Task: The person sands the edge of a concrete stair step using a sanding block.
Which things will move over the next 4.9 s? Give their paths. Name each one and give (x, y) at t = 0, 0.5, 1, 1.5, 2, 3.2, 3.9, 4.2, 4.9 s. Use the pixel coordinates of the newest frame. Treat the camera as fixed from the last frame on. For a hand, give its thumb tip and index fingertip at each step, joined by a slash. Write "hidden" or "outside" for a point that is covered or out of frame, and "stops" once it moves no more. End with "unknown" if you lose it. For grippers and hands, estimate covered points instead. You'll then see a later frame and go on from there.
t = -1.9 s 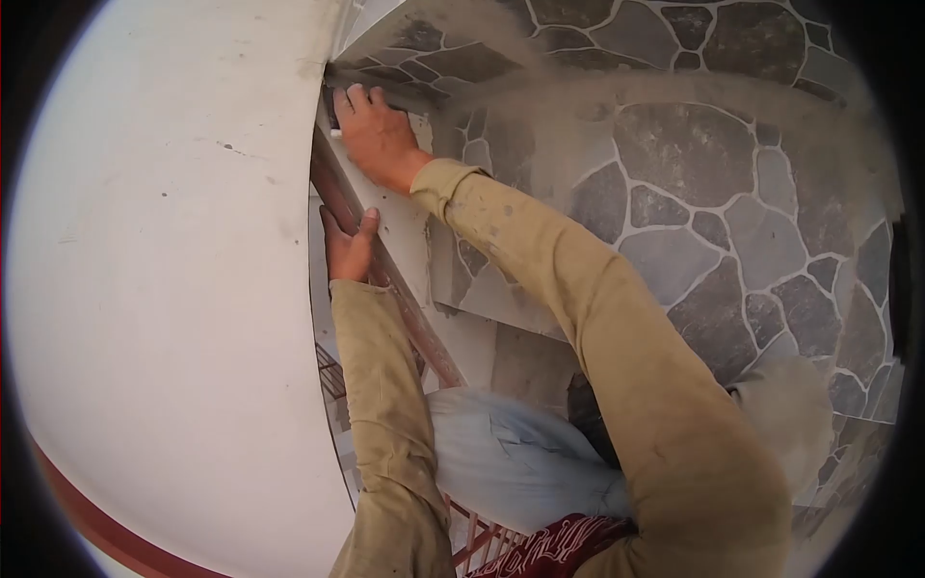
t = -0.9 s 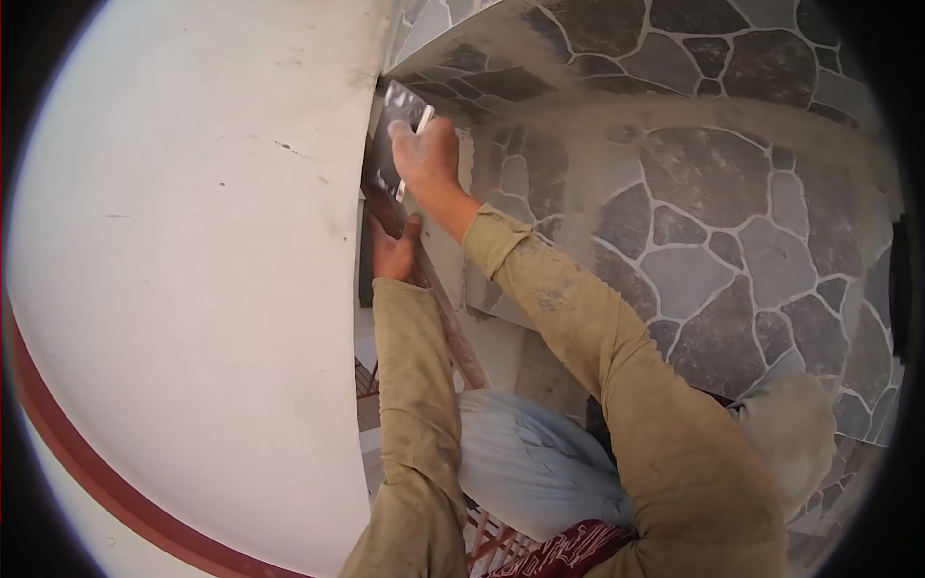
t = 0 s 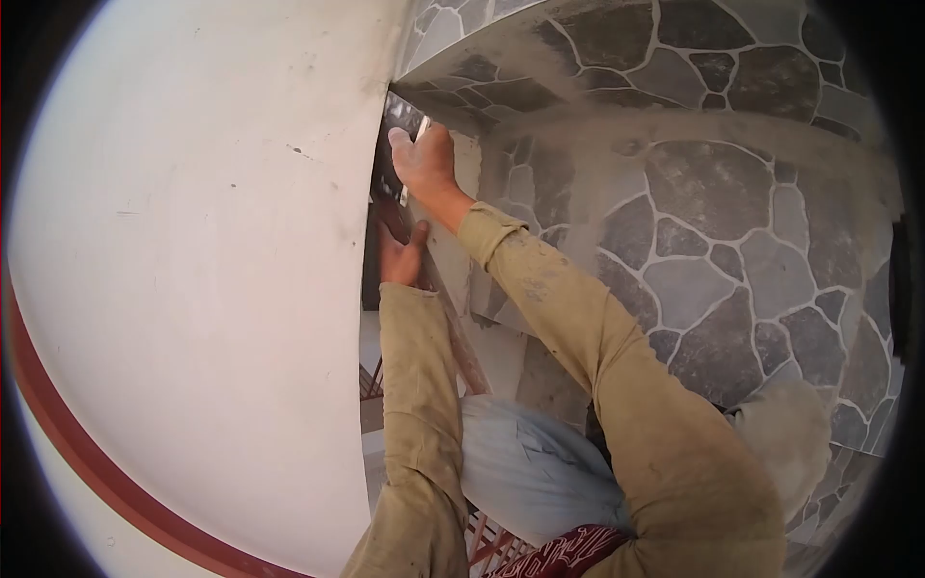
flat metal scraper with white grip edge: (400, 146) (400, 140) (420, 148) (401, 139) (407, 144) (423, 143) (421, 147) (417, 141) (423, 150)
right hand: (399, 132)/(406, 145) (394, 121)/(406, 132) (416, 126)/(420, 136) (400, 121)/(405, 128) (402, 122)/(410, 131) (419, 114)/(426, 123) (424, 119)/(425, 123) (419, 117)/(424, 124) (419, 125)/(426, 130)

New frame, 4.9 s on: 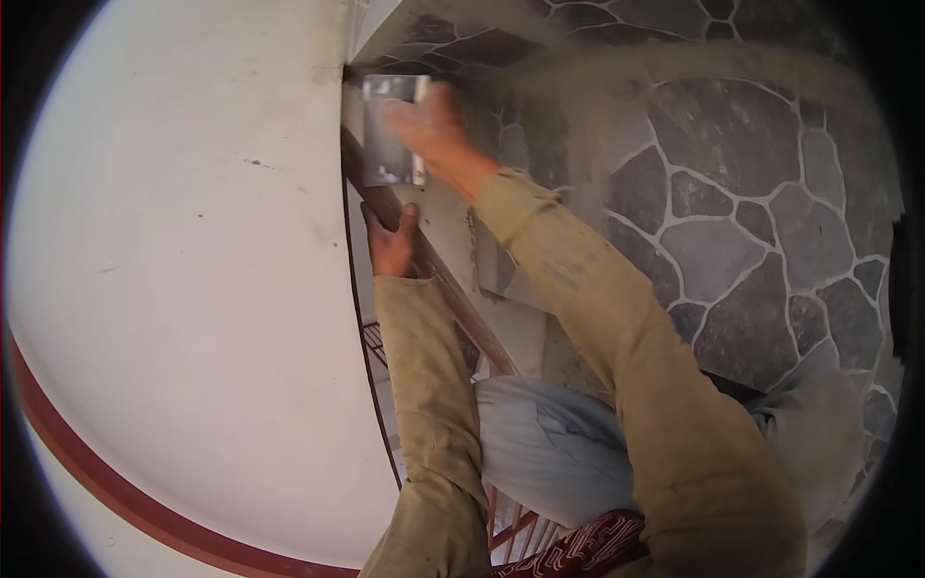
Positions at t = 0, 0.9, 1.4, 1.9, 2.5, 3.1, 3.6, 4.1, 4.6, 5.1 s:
flat metal scraper with white grip edge: (393, 130) (382, 122) (366, 118) (412, 122) (367, 130) (367, 124) (368, 124) (389, 124) (419, 93) (378, 111)
right hand: (382, 104)/(393, 108) (378, 98)/(392, 106) (357, 95)/(370, 99) (401, 91)/(418, 89) (359, 102)/(371, 111) (354, 102)/(371, 108) (366, 95)/(380, 103) (387, 90)/(397, 99) (412, 104)/(422, 86) (392, 126)/(384, 111)

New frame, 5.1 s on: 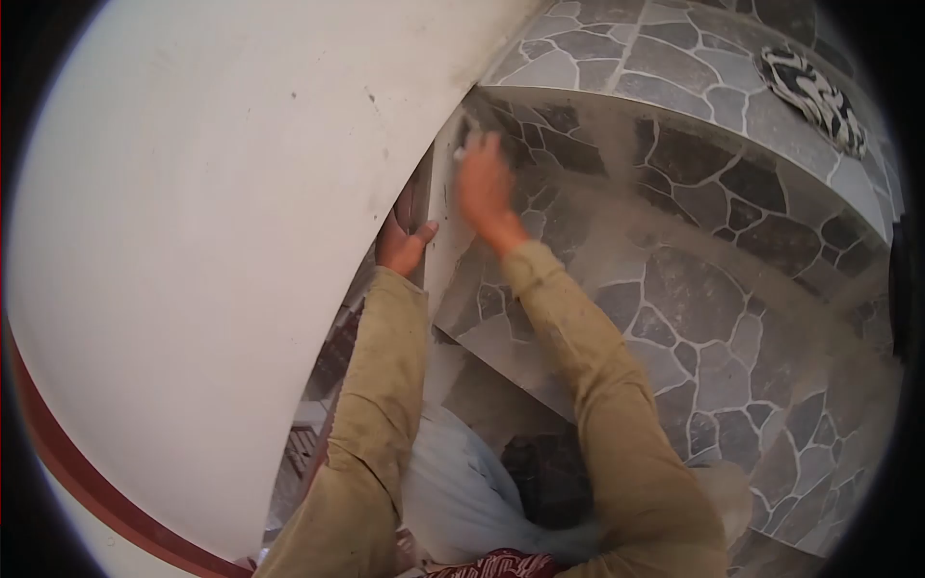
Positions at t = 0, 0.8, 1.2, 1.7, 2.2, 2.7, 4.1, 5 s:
right hand: (472, 157)/(474, 141) (459, 146)/(460, 121) (468, 151)/(472, 131) (468, 147)/(473, 127) (471, 150)/(474, 141) (461, 157)/(473, 141) (441, 153)/(457, 141) (461, 142)/(470, 135)

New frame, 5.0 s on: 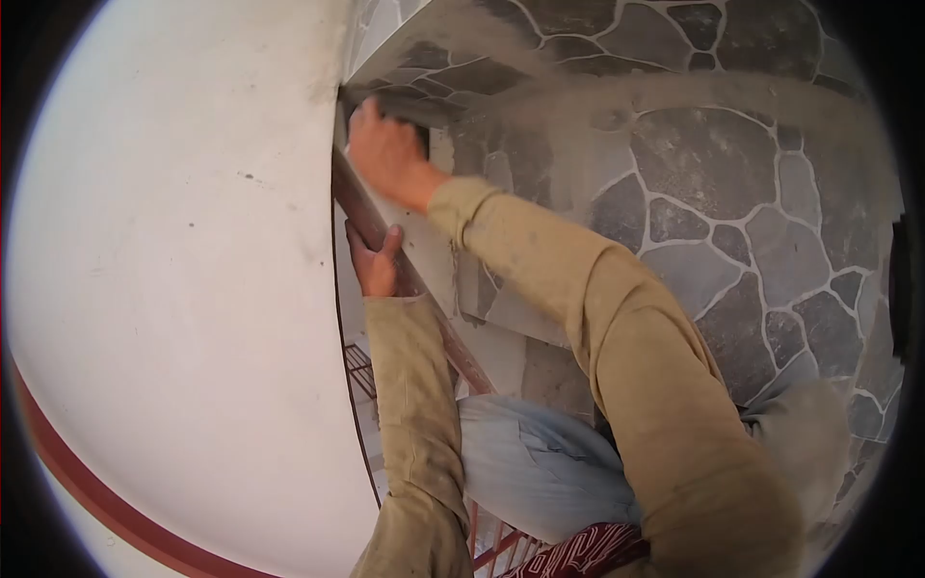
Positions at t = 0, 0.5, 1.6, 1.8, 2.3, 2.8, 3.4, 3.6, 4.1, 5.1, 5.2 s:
flat metal scraper with white grip edge: (387, 130) (382, 113) (366, 116) (407, 117) (368, 119) (359, 114) (416, 132) (404, 152) (397, 151) (371, 154) (376, 145)
left hand: (402, 227)/(362, 208) (399, 228)/(353, 215) (396, 229)/(341, 218) (397, 230)/(350, 217) (396, 228)/(348, 212) (396, 232)/(346, 214) (394, 232)/(349, 218) (393, 226)/(348, 213) stops
right hand: (365, 142)/(370, 130) (366, 135)/(373, 123) (379, 138)/(378, 130) (406, 145)/(403, 128) (376, 145)/(372, 130) (360, 135)/(364, 125) (405, 155)/(411, 140) (403, 175)/(403, 151) (416, 170)/(407, 139) (394, 172)/(374, 149) (395, 149)/(380, 130)

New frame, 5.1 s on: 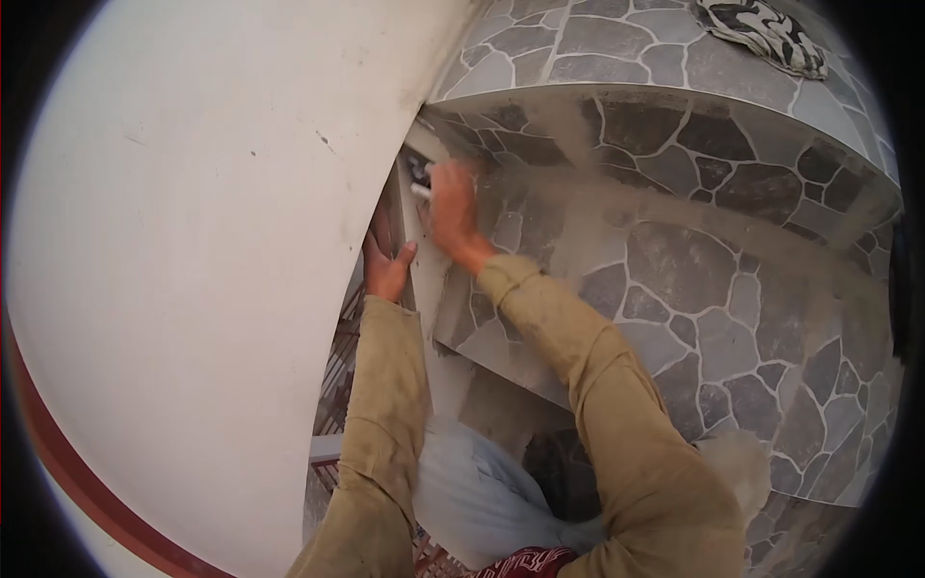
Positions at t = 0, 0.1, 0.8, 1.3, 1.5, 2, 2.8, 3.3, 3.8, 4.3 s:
flat metal scraper with white grip edge: (422, 173) (427, 168) (420, 167) (427, 162) (434, 161) (475, 155) (454, 180) (489, 154) (493, 154) (501, 157)
left hand: (411, 246)/(370, 218) (414, 244)/(372, 213) (413, 244)/(366, 220) (418, 244)/(389, 220) (418, 238)/(378, 221) (345, 410)/(301, 404) (419, 238)/(384, 222) (416, 241)/(384, 221) (415, 236)/(383, 215) (418, 239)/(392, 227)
right hand: (433, 196)/(428, 171) (439, 178)/(437, 156) (431, 189)/(428, 154) (436, 193)/(436, 144) (440, 188)/(435, 141) (421, 322)/(422, 302) (444, 196)/(444, 172) (480, 165)/(497, 164) (473, 167)/(496, 165) (487, 171)/(505, 167)

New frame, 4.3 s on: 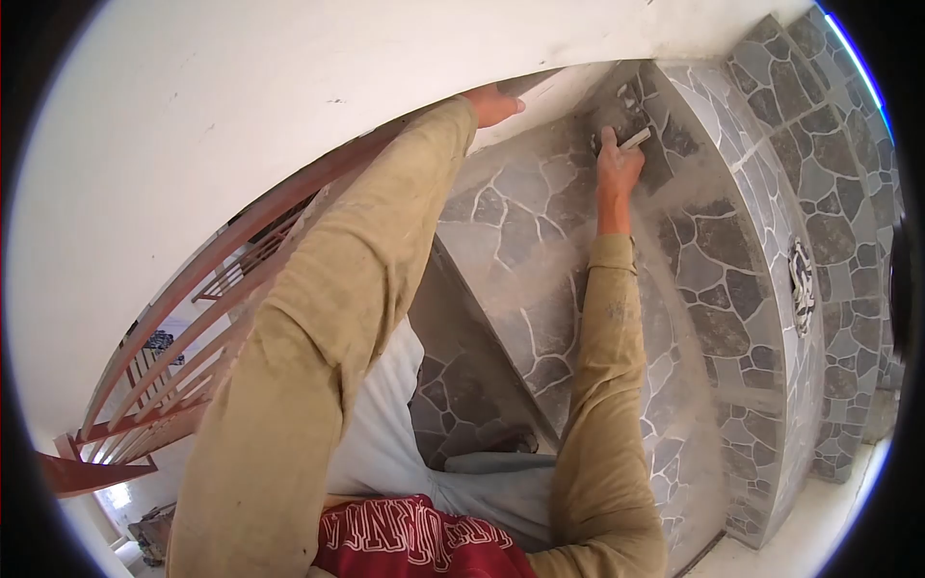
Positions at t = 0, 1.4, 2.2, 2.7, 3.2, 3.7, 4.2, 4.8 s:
flat metal scraper with white grip edge: (620, 134) (531, 118) (548, 114) (514, 111) (557, 98) (571, 79) (573, 114) (571, 132)
left hand: (522, 108)/(493, 69) (485, 61)/(495, 43) (531, 63)/(520, 34) (487, 63)/(492, 43) (484, 59)/(493, 45) (488, 60)/(498, 42) (484, 56)/(487, 55) (487, 61)/(493, 43)
right hand: (603, 129)/(608, 139) (506, 133)/(527, 123) (533, 112)/(528, 130) (482, 145)/(512, 135) (522, 121)/(545, 116) (544, 107)/(565, 104) (540, 100)/(539, 110) (560, 123)/(554, 133)

